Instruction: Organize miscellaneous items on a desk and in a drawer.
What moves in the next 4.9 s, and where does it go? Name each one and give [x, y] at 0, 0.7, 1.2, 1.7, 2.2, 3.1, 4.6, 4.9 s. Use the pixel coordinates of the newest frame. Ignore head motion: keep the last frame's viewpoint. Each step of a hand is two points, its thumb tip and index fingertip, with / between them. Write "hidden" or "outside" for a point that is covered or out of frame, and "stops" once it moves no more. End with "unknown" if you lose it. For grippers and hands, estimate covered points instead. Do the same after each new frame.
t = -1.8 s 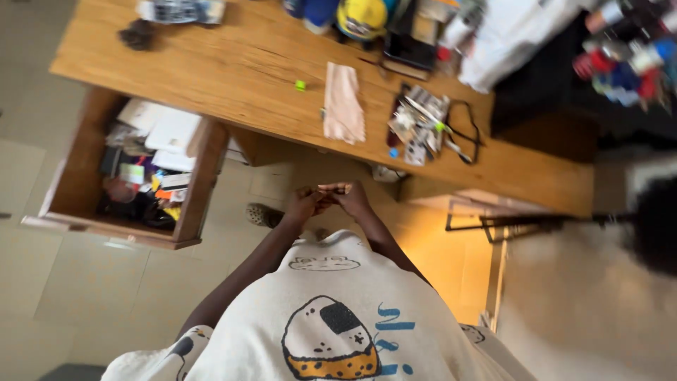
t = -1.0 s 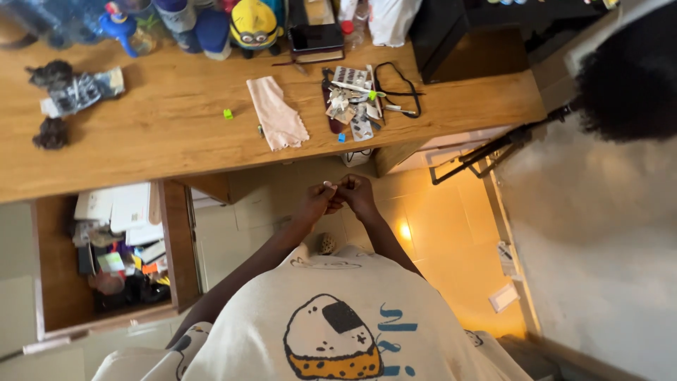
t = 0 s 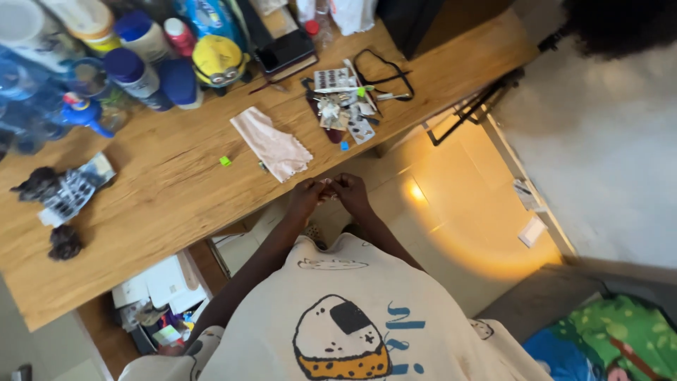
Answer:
folded brown banknote: [333, 117] [333, 117] [333, 117] [333, 117] [333, 117] [333, 117] [333, 117] [352, 109]
bunch of small silver metal pieces: hidden hidden hidden [371, 90] [368, 79] [399, 78] [391, 92] [393, 90]
left hand: [325, 180]/[328, 188] [331, 112]/[321, 109] [341, 102]/[337, 100] [359, 96]/[353, 96] [363, 82]/[361, 86] [358, 108]/[347, 78] [346, 97]/[340, 100] [360, 112]/[334, 103]
right hand: [330, 180]/[331, 185] [374, 138]/[371, 139] [375, 96]/[375, 94] [372, 93]/[374, 78] [373, 76]/[370, 73] [400, 56]/[399, 65] [386, 56]/[377, 65] [388, 53]/[378, 63]

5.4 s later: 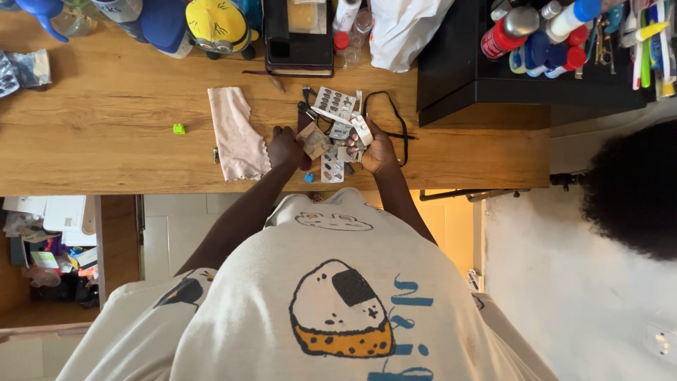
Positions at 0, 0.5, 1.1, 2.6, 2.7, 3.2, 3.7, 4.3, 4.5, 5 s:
maroon foot file: [304, 125] [304, 125] [304, 125] [293, 129] [293, 130] [293, 124] [291, 124] [284, 121] [303, 124] [301, 160]
folded brown banknote: [313, 140] [309, 138] [307, 136] [342, 122] [343, 121] [344, 123] [336, 125] [325, 127] [322, 129] [298, 139]
white charger plug: [362, 130] [372, 132] [364, 126] [352, 139] [353, 139] [354, 140] [346, 142] [341, 141] [339, 142] [323, 146]
bunch of metal screws: hidden hidden hidden [285, 123] [282, 130] hidden hidden hidden [285, 139] [251, 164]
bunch of small silver metal pieces: [354, 146] [359, 148] [360, 149] [351, 153] [351, 153] [351, 152] [347, 156] [340, 154] [329, 158] [301, 169]
left hand: [305, 140]/[293, 138] [294, 136]/[289, 136] [292, 132]/[289, 136] [285, 112]/[286, 116] [283, 113]/[284, 124] [300, 141]/[277, 135] [294, 136]/[283, 139] [285, 132]/[276, 136] [294, 127]/[296, 141] [305, 149]/[312, 163]
right hand: [369, 115]/[352, 120] [384, 114]/[363, 127] [370, 118]/[359, 124] [355, 116]/[346, 122] [359, 114]/[348, 119] [359, 114]/[349, 120] [344, 127]/[341, 129] [338, 125]/[336, 128] [338, 125]/[334, 128] [321, 127]/[317, 128]

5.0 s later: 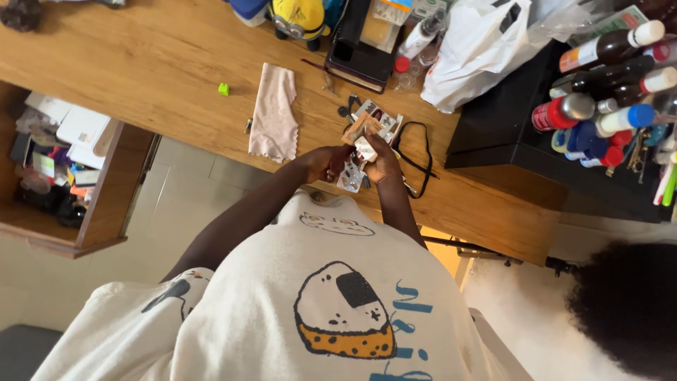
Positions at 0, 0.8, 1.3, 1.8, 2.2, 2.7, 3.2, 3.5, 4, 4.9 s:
maroon foot file: [343, 155] [275, 151] [231, 154] [245, 156] [310, 153] [389, 156] [400, 149] [393, 138] [386, 134] [382, 135]
folded brown banknote: [362, 130] [281, 130] [235, 130] [252, 134] [324, 134] [414, 140] [427, 136] [419, 127] [413, 122] [408, 122]
white charger plug: [365, 149] [289, 151] [246, 152] [259, 157] [325, 155] [408, 160] [420, 155] [410, 145] [403, 140] [399, 141]
bunch of metal screws: [294, 143] [227, 162] [192, 168] [196, 166] [257, 159] [319, 136] hidden hidden hidden [325, 78]
bunch of small silver metal pieces: [336, 164] [286, 164] [242, 167] [254, 170] [318, 169] [398, 171] [406, 165] [396, 153] [390, 148] [385, 149]
left hand: [345, 147]/[347, 162] [214, 140]/[234, 150] [185, 142]/[192, 151] [192, 145]/[209, 145] [252, 137]/[269, 141] [316, 112]/[320, 110] [334, 84]/[326, 79] [322, 83]/[322, 69] [323, 76]/[324, 64] [328, 78]/[335, 63]
right hand: [370, 132]/[364, 131] [288, 131]/[286, 135] [241, 131]/[242, 138] [258, 137]/[257, 142] [329, 138]/[327, 142] [417, 145]/[410, 148] [432, 141]/[423, 140] [424, 131]/[416, 130] [416, 128]/[408, 127] [411, 128]/[403, 129]

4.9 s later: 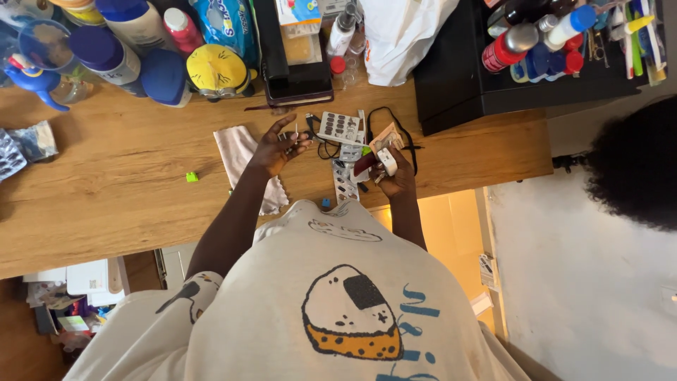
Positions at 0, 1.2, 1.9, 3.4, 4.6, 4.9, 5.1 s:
maroon foot file: [368, 161] [340, 167] [314, 170] [369, 179] [179, 254] [121, 289] [100, 299]
folded brown banknote: [387, 140] [351, 141] [323, 141] [384, 156] [169, 233] [97, 269] [76, 282]
white charger plug: [387, 161] [358, 160] [332, 161] [389, 175] [188, 239] [127, 271] [105, 282]
bunch of metal screws: [292, 138] [278, 159] [248, 207] hidden [85, 345] outside outside
bunch of small silver metal pieces: [378, 174] [354, 177] [330, 176] [381, 191] [199, 253] [140, 283] [120, 293]
left hand: [296, 137]/[294, 119] [255, 143]/[275, 132] [238, 189]/[244, 189] [310, 184]/[309, 185] [74, 356]/[61, 324] outside/[3, 375] outside
right hand: [393, 146]/[385, 147] [357, 144]/[352, 148] [329, 144]/[320, 152] [392, 158]/[380, 162] [170, 226]/[171, 235] [102, 264]/[108, 273] [80, 276]/[87, 284]

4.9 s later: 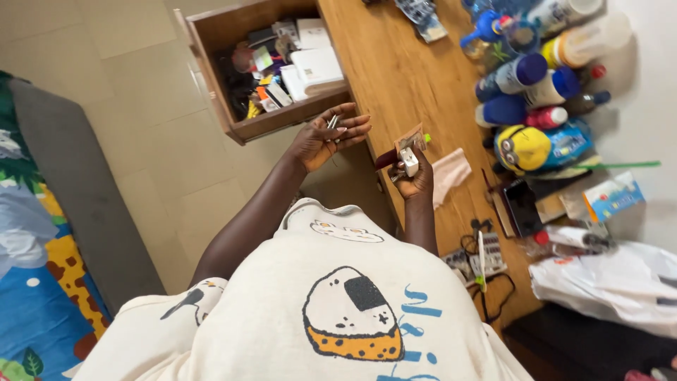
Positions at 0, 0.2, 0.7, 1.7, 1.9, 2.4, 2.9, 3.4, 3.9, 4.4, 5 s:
maroon foot file: [390, 158] [375, 141] [363, 114] [328, 60] [322, 65] [310, 85] [308, 88] [309, 90] [303, 96] [299, 100] [300, 89]
folded brown banknote: [410, 140] [391, 122] [375, 89] [335, 24] [326, 29] [304, 53] [300, 54] [299, 57] [297, 72] [287, 73] [265, 80]
white charger plug: [409, 161] [393, 144] [380, 111] [344, 51] [338, 56] [320, 75] [316, 78] [317, 80] [311, 86] [305, 100] [302, 91]
bunch of metal screws: [333, 124] [310, 113] [285, 91] [260, 91] [270, 96] [291, 109] hidden hidden hidden hidden hidden
bunch of small silver metal pieces: [398, 171] [382, 155] [371, 125] [340, 65] [334, 71] hidden hidden hidden hidden hidden hidden
left hand: [343, 132]/[351, 107] [312, 102]/[327, 87] [294, 101]/[294, 75] [258, 84]/[260, 76] [269, 91]/[271, 83] [289, 98]/[296, 95] [301, 103]/[303, 99] [304, 108]/[301, 103] [288, 81]/[298, 88] [294, 79]/[293, 80] [268, 95]/[266, 91]
right hand: [417, 144]/[405, 147] [399, 126]/[389, 130] [383, 94]/[372, 101] [344, 29]/[339, 35] [334, 36]/[329, 42] [314, 59]/[313, 70] [308, 63]/[308, 70] [309, 66]/[309, 72] [302, 73]/[305, 79] [298, 88]/[298, 91] [299, 83]/[294, 83]

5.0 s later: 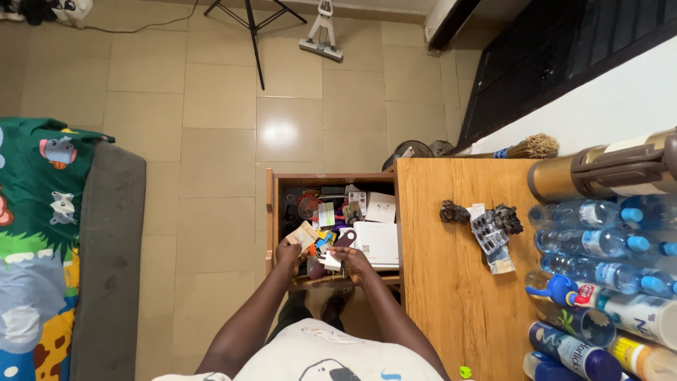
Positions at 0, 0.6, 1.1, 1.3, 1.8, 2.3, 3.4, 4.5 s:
maroon foot file: [331, 255] [330, 256] [327, 252] [329, 252] [334, 247] [309, 234] stops
white charger plug: [332, 260] [329, 261] [327, 260] [328, 259] [331, 252] [334, 257] [325, 261] [308, 271]
left hand: [301, 243]/[300, 237] [296, 249]/[287, 245] [317, 251]/[316, 256] [316, 251]/[317, 257] [314, 261]/[314, 259] [302, 252]/[303, 251] [324, 253]/[322, 253] [337, 255]/[325, 245]

